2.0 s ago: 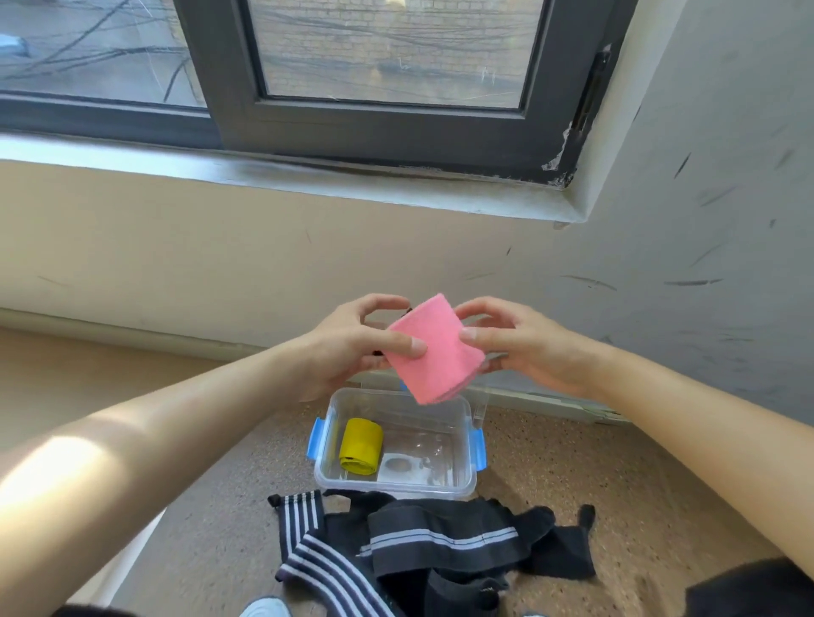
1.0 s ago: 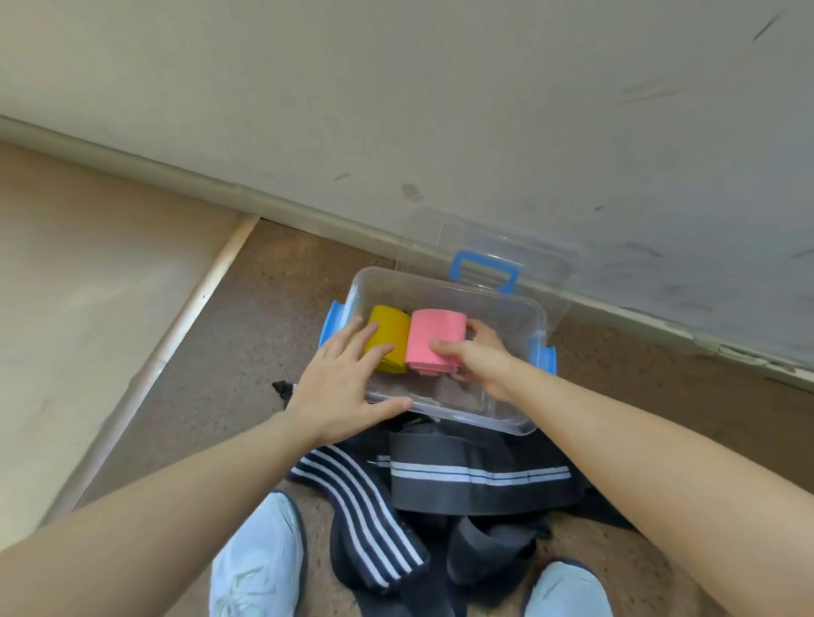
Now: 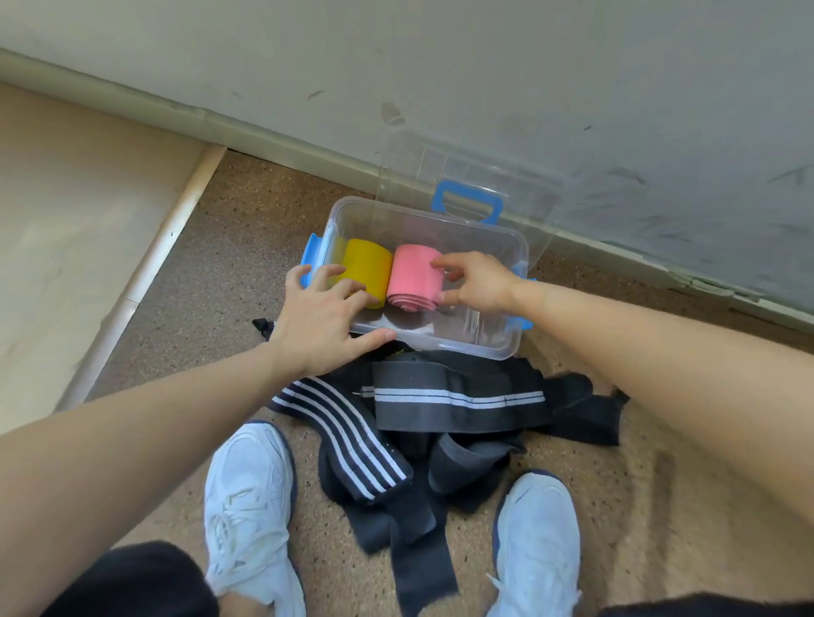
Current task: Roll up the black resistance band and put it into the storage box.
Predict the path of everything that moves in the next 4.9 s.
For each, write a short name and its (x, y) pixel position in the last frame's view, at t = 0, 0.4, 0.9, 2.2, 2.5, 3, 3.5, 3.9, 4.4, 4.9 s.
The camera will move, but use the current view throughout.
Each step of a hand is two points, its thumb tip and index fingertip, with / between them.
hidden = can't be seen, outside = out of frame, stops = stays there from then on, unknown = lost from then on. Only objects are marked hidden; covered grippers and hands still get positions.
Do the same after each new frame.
pink resistance band: (415, 276) (482, 327) stops
black grey-striped band with white logo: (458, 397) (458, 397) (467, 389) (546, 285) (639, 323) (692, 304) (580, 381) (569, 392) (695, 360) outside
black grey-striped band with yellow lettering: hidden hidden hidden (450, 389) (454, 393) (452, 394) (474, 397) (453, 364) (549, 303) (709, 303)
left hand: (391, 329)/(370, 309) (445, 427)/(439, 375) (415, 379)/(402, 378) (420, 408)/(436, 352) (424, 407)/(436, 352) (430, 400)/(419, 360) (462, 384)/(472, 375) (475, 338)/(469, 334) (548, 304)/(508, 286) outside
right hand: (437, 301)/(434, 264) (523, 362)/(518, 353) (527, 442)/(514, 360) (651, 209)/(655, 213) (719, 193)/(718, 193) (661, 257)/(662, 262) (535, 344)/(528, 347) (543, 361)/(519, 366) (662, 286)/(628, 296) outside

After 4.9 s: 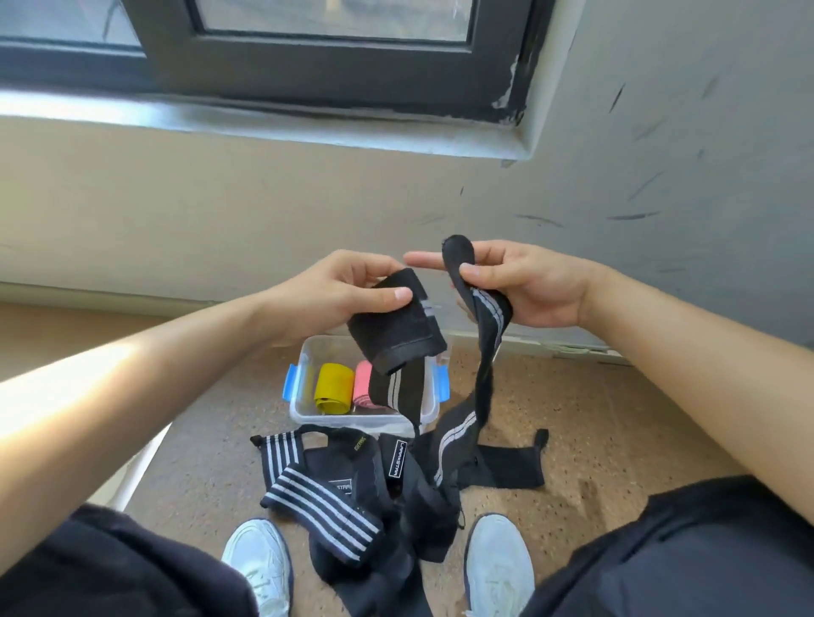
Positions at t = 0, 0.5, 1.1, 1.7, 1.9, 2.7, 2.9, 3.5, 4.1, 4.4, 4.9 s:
black grey-striped band with white logo: (483, 369) (478, 380) (495, 385) (485, 381) (457, 384) (471, 382) (474, 378) (459, 379) (478, 378) (436, 379) (452, 393)
black grey-striped band with yellow lettering: (397, 333) (420, 343) (402, 342) (371, 345) (369, 342) (365, 334) (370, 330) (376, 330) (408, 317) (416, 307) (459, 284)
left hand: (406, 294)/(422, 294) (397, 339)/(378, 341) (390, 331)/(374, 327) (402, 310)/(400, 317) (404, 309)/(405, 317) (392, 325)/(396, 320) (390, 318)/(394, 313) (405, 316)/(393, 311) (403, 306)/(402, 304) (425, 278)/(427, 281) (421, 268)/(421, 269)
right hand: (460, 277)/(420, 264) (458, 306)/(450, 314) (478, 316)/(464, 321) (452, 318)/(447, 316) (418, 341)/(420, 326) (432, 353)/(425, 323) (429, 326)/(429, 321) (428, 330)/(435, 321) (494, 304)/(493, 299) (425, 322)/(424, 288) (476, 241)/(466, 236)

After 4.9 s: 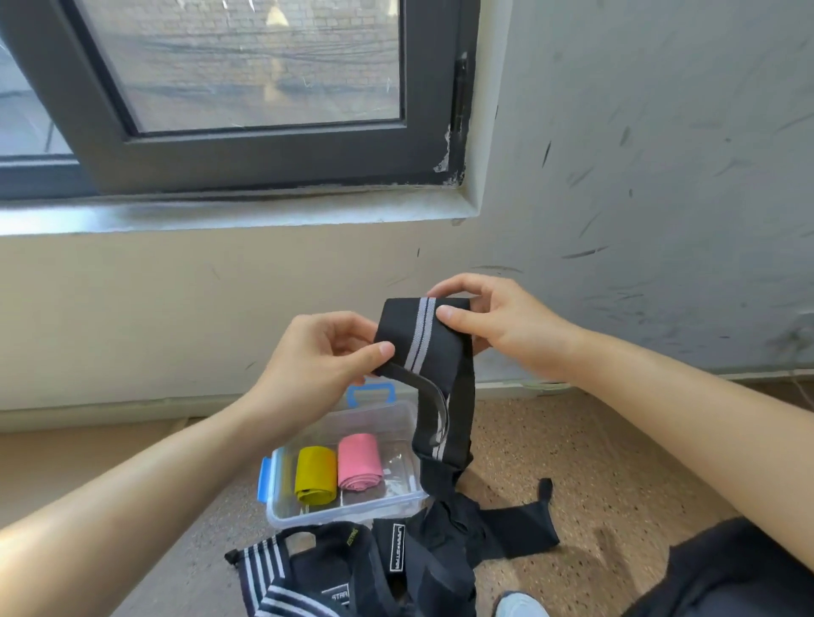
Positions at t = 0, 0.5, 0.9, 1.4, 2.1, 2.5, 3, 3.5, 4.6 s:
black grey-striped band with white logo: (443, 481) (441, 437) (450, 464) (453, 465) (447, 465) (441, 474) (447, 471) (443, 495) (437, 504)
black grey-striped band with yellow lettering: (430, 356) (416, 345) (427, 354) (423, 359) (414, 362) (424, 362) (418, 359) (427, 368) (418, 363)
left hand: (387, 346)/(387, 348) (391, 292)/(384, 300) (410, 311)/(413, 293) (401, 312)/(404, 300) (393, 316)/(388, 303) (404, 304)/(410, 307) (400, 316)/(403, 296) (406, 299)/(414, 304) (406, 323)/(405, 306)
right hand: (440, 309)/(429, 304) (440, 312)/(430, 294) (439, 299)/(429, 305) (432, 305)/(417, 297) (433, 296)/(412, 306) (436, 318)/(419, 300) (430, 302)/(412, 306) (434, 319)/(422, 299) (429, 326)/(421, 301)

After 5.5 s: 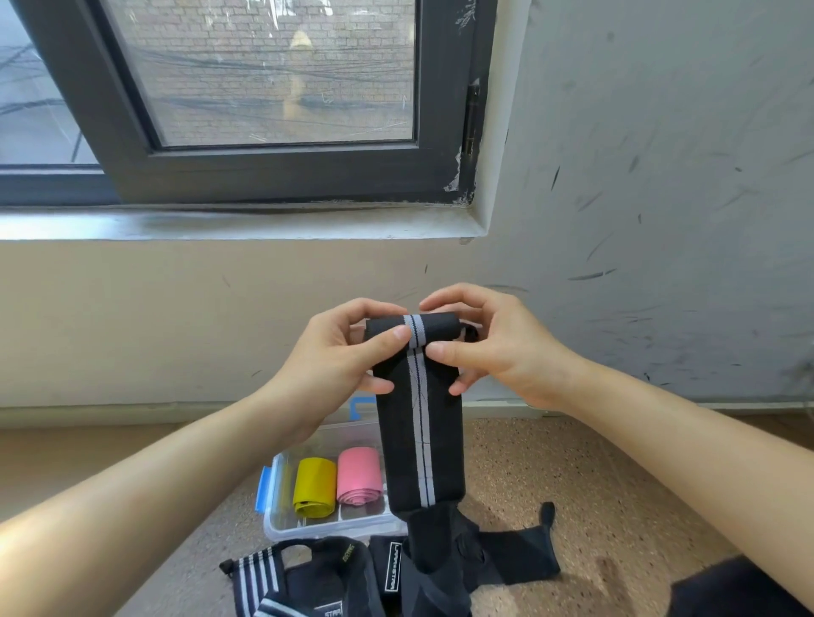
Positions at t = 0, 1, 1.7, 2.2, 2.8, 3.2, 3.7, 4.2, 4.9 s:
black grey-striped band with white logo: (432, 534) (431, 523) (434, 476) (429, 475) (432, 487) (406, 482) (428, 465) (397, 446) (414, 422)
black grey-striped band with yellow lettering: (417, 382) (416, 382) (414, 361) (409, 360) (417, 347) (410, 346) (416, 333) (408, 339) (413, 339)
left hand: (403, 332)/(409, 319) (405, 340)/(405, 327) (409, 344)/(417, 326) (403, 343)/(406, 330) (411, 340)/(428, 336) (408, 337)/(404, 326) (415, 350)/(409, 311) (402, 333)/(409, 324) (404, 344)/(419, 328)
right hand: (431, 348)/(424, 315) (430, 356)/(418, 312) (432, 340)/(420, 313) (431, 328)/(418, 308) (435, 336)/(421, 307) (427, 356)/(415, 310) (434, 324)/(413, 315) (425, 360)/(417, 312) (429, 351)/(417, 311)

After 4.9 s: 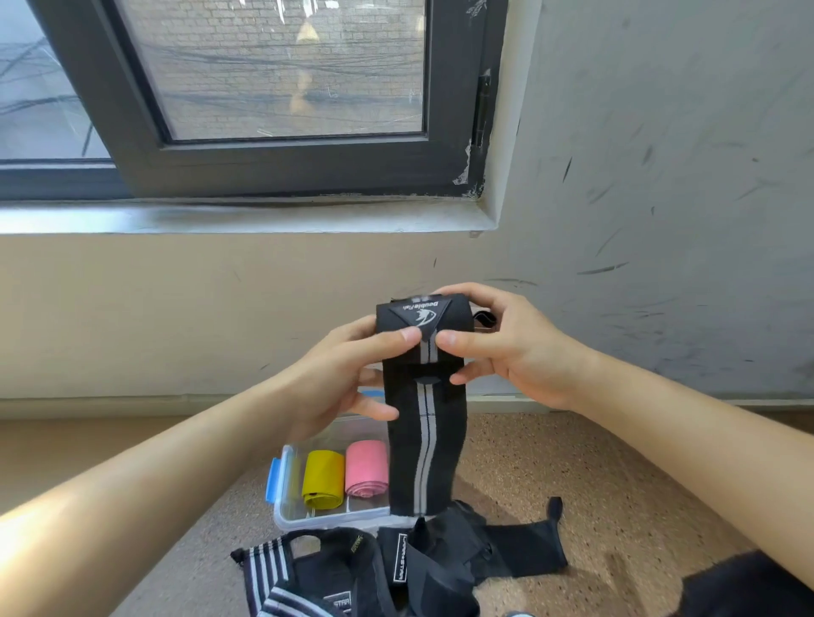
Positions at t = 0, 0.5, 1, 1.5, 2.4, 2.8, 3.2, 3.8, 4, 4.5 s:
black grey-striped band with white logo: (425, 413) (415, 401) (419, 382) (414, 377) (415, 370) (421, 368) (419, 358) (422, 333) (424, 339) (399, 417)
black grey-striped band with yellow lettering: (424, 331) (415, 332) (418, 327) (414, 333) (415, 337) (421, 339) (419, 340) (422, 333) (424, 339) (399, 417)
left hand: (415, 336)/(430, 321) (417, 346)/(408, 305) (413, 341)/(423, 320) (412, 350)/(403, 307) (415, 346)/(409, 311) (418, 377)/(413, 306) (419, 328)/(423, 340) (416, 370)/(404, 306) (413, 345)/(414, 322) (409, 423)/(401, 405)
right hand: (440, 343)/(428, 304) (437, 326)/(413, 323) (442, 333)/(425, 309) (437, 330)/(417, 317) (431, 340)/(420, 314) (436, 327)/(413, 327) (435, 353)/(424, 316) (443, 312)/(417, 327) (444, 334)/(424, 321) (430, 419)/(407, 370)

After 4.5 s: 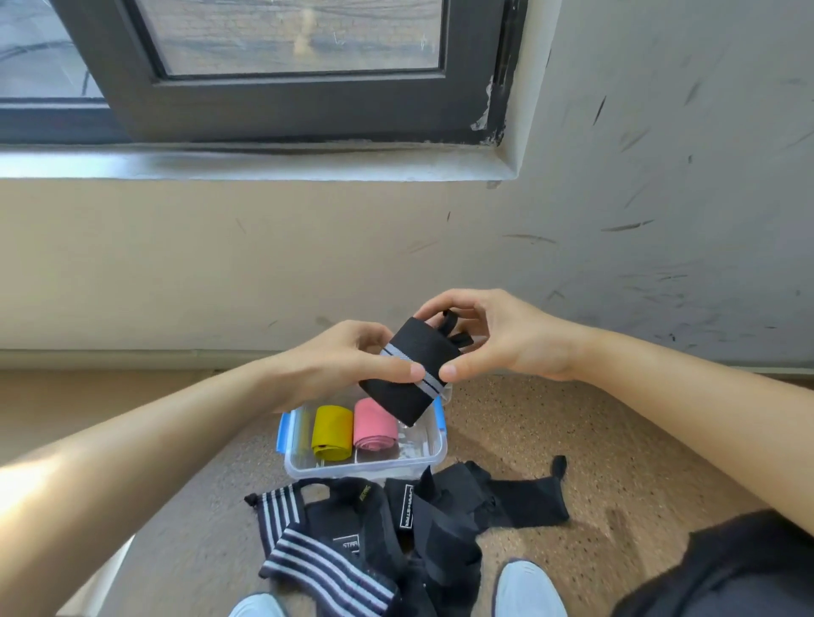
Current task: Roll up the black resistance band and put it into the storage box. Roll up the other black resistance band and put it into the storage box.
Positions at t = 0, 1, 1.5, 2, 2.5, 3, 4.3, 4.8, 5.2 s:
black grey-striped band with white logo: (411, 370) (402, 406) (413, 406) (414, 426) (411, 421) (409, 421) (400, 428) stops
black grey-striped band with yellow lettering: (411, 370) (402, 406) (413, 406) (414, 426) (411, 421) (409, 421) (400, 428) stops
plain black band: (445, 541) (445, 541) (445, 541) (445, 541) (445, 541) (445, 541) (475, 507) (459, 503) (422, 472)
left hand: (421, 375)/(413, 359) (416, 402)/(390, 402) (424, 432)/(409, 386) (413, 440)/(420, 423) (410, 438)/(421, 419) (403, 427)/(408, 418) (452, 527)/(456, 472) (430, 513)/(428, 488) (365, 483)/(370, 484)
right hand: (442, 373)/(419, 324) (432, 462)/(431, 394) (433, 463)/(433, 396) (433, 464)/(432, 398) (434, 465)/(432, 398) (433, 463)/(435, 396) (493, 483)/(476, 489) (454, 469)/(448, 472) (488, 436)/(496, 435)

